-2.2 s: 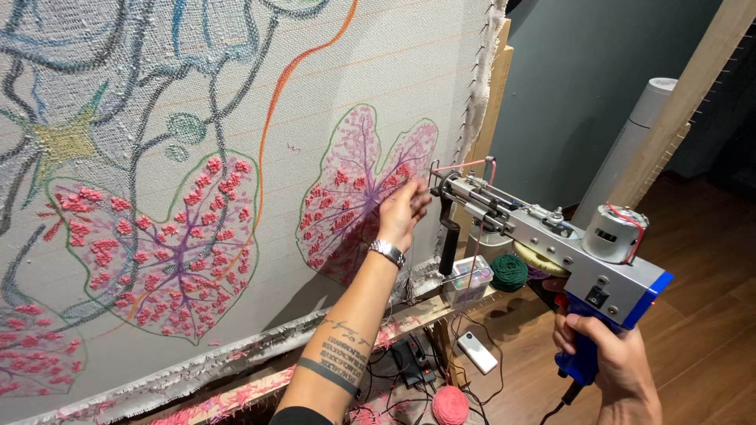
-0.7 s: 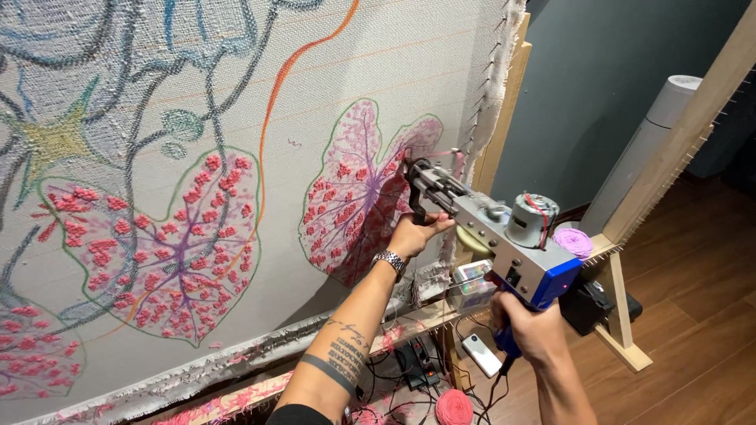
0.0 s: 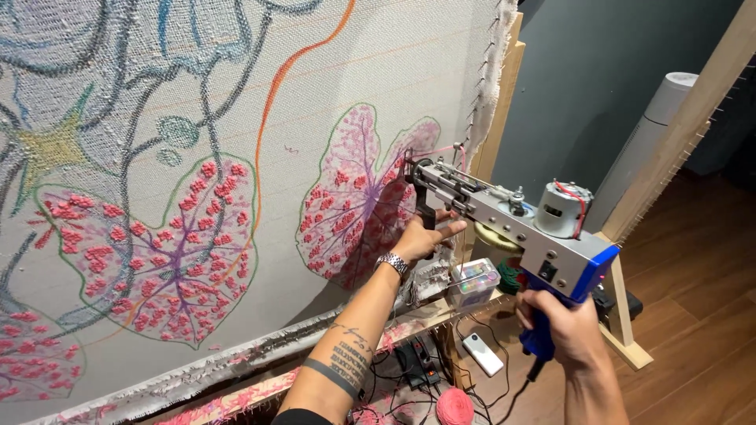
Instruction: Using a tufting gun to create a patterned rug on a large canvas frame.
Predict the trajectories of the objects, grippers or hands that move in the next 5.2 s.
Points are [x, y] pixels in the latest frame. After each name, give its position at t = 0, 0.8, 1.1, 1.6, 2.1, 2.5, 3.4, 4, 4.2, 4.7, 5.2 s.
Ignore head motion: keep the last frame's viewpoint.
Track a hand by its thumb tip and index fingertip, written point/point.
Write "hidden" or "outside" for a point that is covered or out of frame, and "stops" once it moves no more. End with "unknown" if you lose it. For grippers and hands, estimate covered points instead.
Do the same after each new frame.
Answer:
silver and blue tufting gun: [532, 240] [582, 251] [558, 250] [523, 240] [499, 241] [512, 235] [582, 251] [581, 263] [574, 259] stops
left hand: [461, 225]/[458, 215] [483, 250]/[475, 249] [476, 255]/[472, 251] [460, 235]/[457, 234] [443, 222]/[432, 210] [449, 221]/[443, 211] [488, 230]/[480, 230] [426, 189]/[433, 193] [435, 243]/[441, 224] [428, 203]/[429, 187] [437, 231]/[440, 217]
right hand: [529, 295]/[527, 287] [589, 319]/[583, 301] [567, 315]/[567, 298] [528, 296]/[525, 285] [494, 293]/[491, 293] [506, 287]/[506, 288] [583, 311]/[576, 296] [578, 320]/[569, 300] [573, 323]/[568, 298] stops

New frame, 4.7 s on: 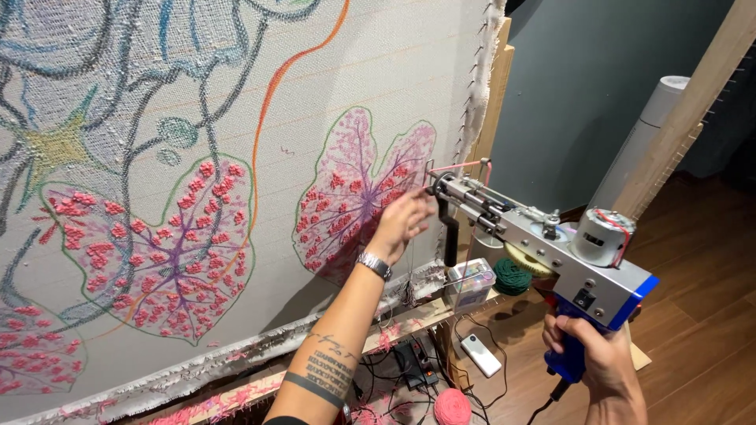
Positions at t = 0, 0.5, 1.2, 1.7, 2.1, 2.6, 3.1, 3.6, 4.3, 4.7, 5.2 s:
silver and blue tufting gun: [565, 259] [559, 259] [512, 234] [507, 237] [506, 238] [529, 234] [579, 242] [546, 239] [561, 251] [562, 249] [547, 239]
left hand: [423, 205]/[424, 189] [432, 233]/[435, 219] [459, 225]/[457, 223] [450, 223]/[448, 221] [449, 217]/[451, 215] [449, 219]/[454, 205] [482, 232]/[489, 238] [464, 250]/[468, 249] [447, 213]/[449, 214] [417, 183]/[420, 188] [426, 220]/[447, 220]
right hand: [562, 319]/[557, 298] [558, 320]/[554, 297] [510, 285]/[515, 276] [499, 283]/[499, 286] [500, 280]/[500, 281] [523, 282]/[523, 277] [582, 305]/[576, 289] [551, 298]/[552, 284] [569, 308]/[559, 291] [570, 306]/[559, 289] [554, 295]/[550, 284]

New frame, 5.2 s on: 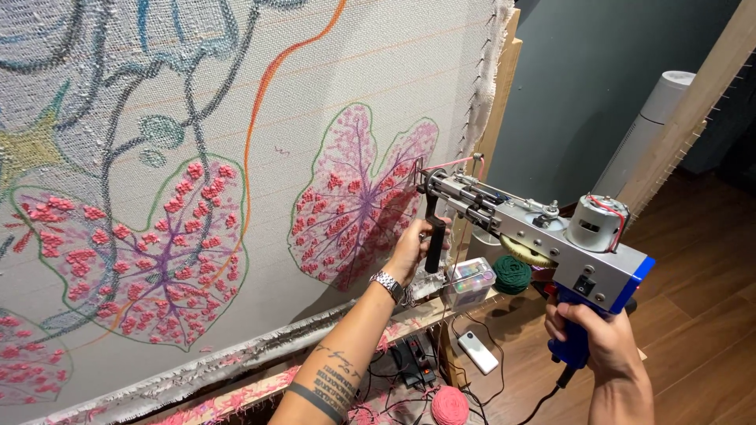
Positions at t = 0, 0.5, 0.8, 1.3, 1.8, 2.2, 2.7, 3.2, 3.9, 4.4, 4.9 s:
silver and blue tufting gun: [555, 246] [543, 238] [518, 245] [508, 245] [529, 240] [567, 251] [589, 269] [564, 255] [543, 242] [511, 240] [525, 237]
left hand: [427, 223]/[448, 223] [436, 223]/[455, 227] [431, 220]/[446, 228] [423, 211]/[433, 222] [439, 206]/[450, 213] [483, 231]/[473, 217] [493, 246]/[486, 246] [477, 242]/[482, 246] [469, 228]/[470, 226] [452, 212]/[449, 210] [463, 215]/[462, 210]
right hand: [563, 307]/[559, 294] [549, 299]/[547, 286] [514, 302]/[515, 293] [503, 301]/[498, 304] [523, 297]/[522, 289] [570, 320]/[567, 295] [595, 340]/[583, 311] [569, 326]/[555, 301] [545, 305]/[542, 299] [507, 293]/[504, 293] [518, 292]/[516, 284]

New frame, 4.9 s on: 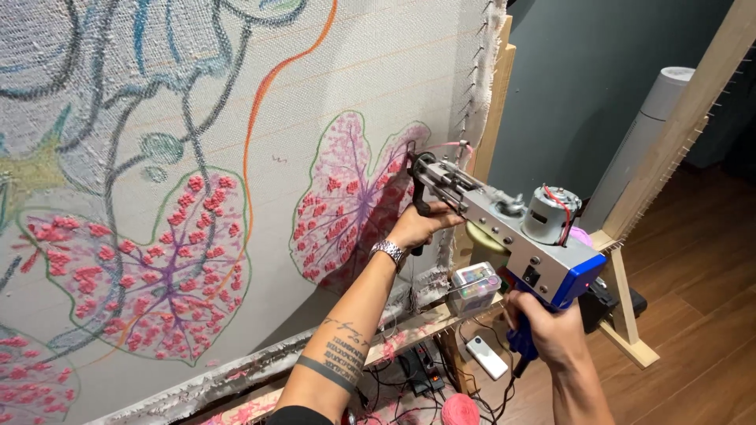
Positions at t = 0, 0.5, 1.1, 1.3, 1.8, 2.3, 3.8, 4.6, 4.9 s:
silver and blue tufting gun: [520, 238] [570, 253] [571, 254] [560, 250] [533, 235] [527, 232] [576, 247] [574, 254] [573, 255]
left hand: [459, 219]/[457, 213] [480, 234]/[482, 237] [485, 250]/[479, 249] [473, 253]/[473, 252] [468, 233]/[464, 229] [459, 218]/[459, 217] [484, 231]/[489, 232] [486, 243]/[489, 242] [484, 248]/[489, 250]
right hand: [514, 293]/[512, 286] [574, 321]/[570, 299] [584, 328]/[577, 308] [570, 322]/[564, 300] [541, 297]/[536, 288] [520, 283]/[523, 284] [581, 309]/[576, 293] [588, 325]/[579, 310] [588, 326]/[579, 311]

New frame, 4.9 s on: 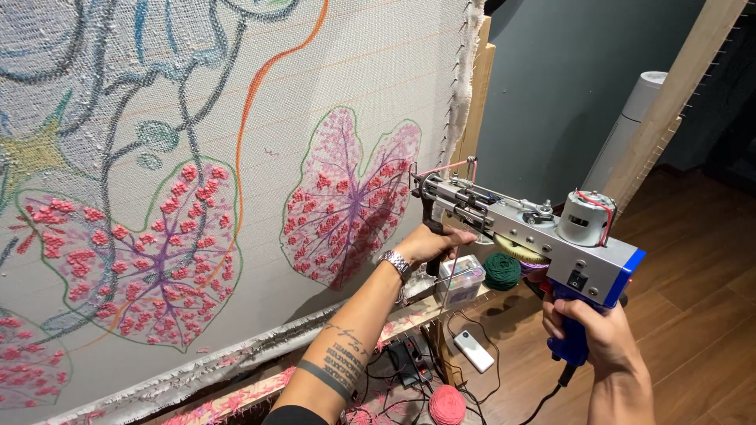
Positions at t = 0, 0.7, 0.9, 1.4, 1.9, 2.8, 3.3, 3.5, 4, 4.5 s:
silver and blue tufting gun: [548, 241] [529, 229] [518, 231] [509, 224] [495, 227] [507, 223] [526, 222] [551, 226] [578, 236] [536, 233]
left hand: [468, 237]/[473, 239] [460, 228]/[457, 228] [454, 221]/[455, 221] [447, 210]/[449, 209] [441, 208]/[439, 208] [443, 204]/[446, 202] [452, 208]/[447, 209] [464, 215]/[469, 221] [481, 230]/[480, 230] [461, 239]/[459, 240]
right hand: [559, 304]/[552, 292] [536, 287]/[532, 280] [525, 288]/[519, 277] [505, 273]/[503, 271] [497, 275]/[497, 263] [507, 270]/[504, 262] [525, 274]/[526, 267] [555, 283]/[553, 270] [585, 296]/[574, 277] [544, 293]/[543, 281]

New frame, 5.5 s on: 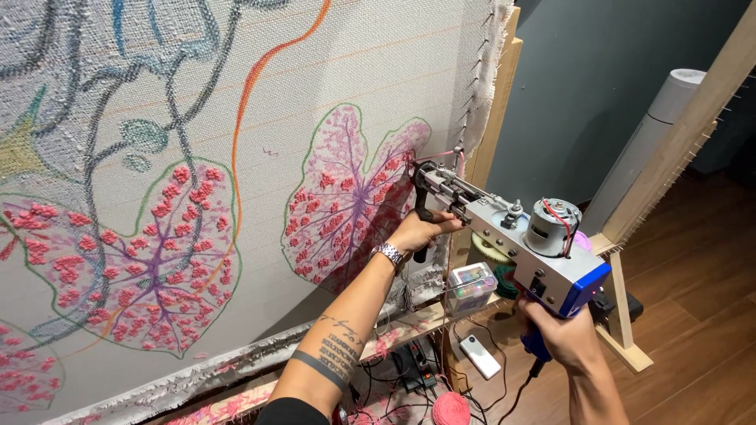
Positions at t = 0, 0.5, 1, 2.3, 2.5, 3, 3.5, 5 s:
silver and blue tufting gun: [522, 247] [525, 240] [545, 238] [608, 276] [610, 279] [603, 282] [603, 280] [601, 289]
left hand: [457, 225]/[456, 224] [457, 219]/[458, 218] [468, 216]/[472, 210] [409, 175]/[416, 174] [434, 208]/[425, 213] [408, 175]/[405, 175] [416, 164]/[409, 153] [422, 175]/[407, 157]
right hand: [526, 306]/[525, 299] [530, 300]/[529, 292] [548, 302]/[544, 294] [607, 346]/[580, 306] [608, 347]/[581, 308] [604, 353]/[578, 314] [608, 352]/[580, 307] [603, 363]/[575, 318]

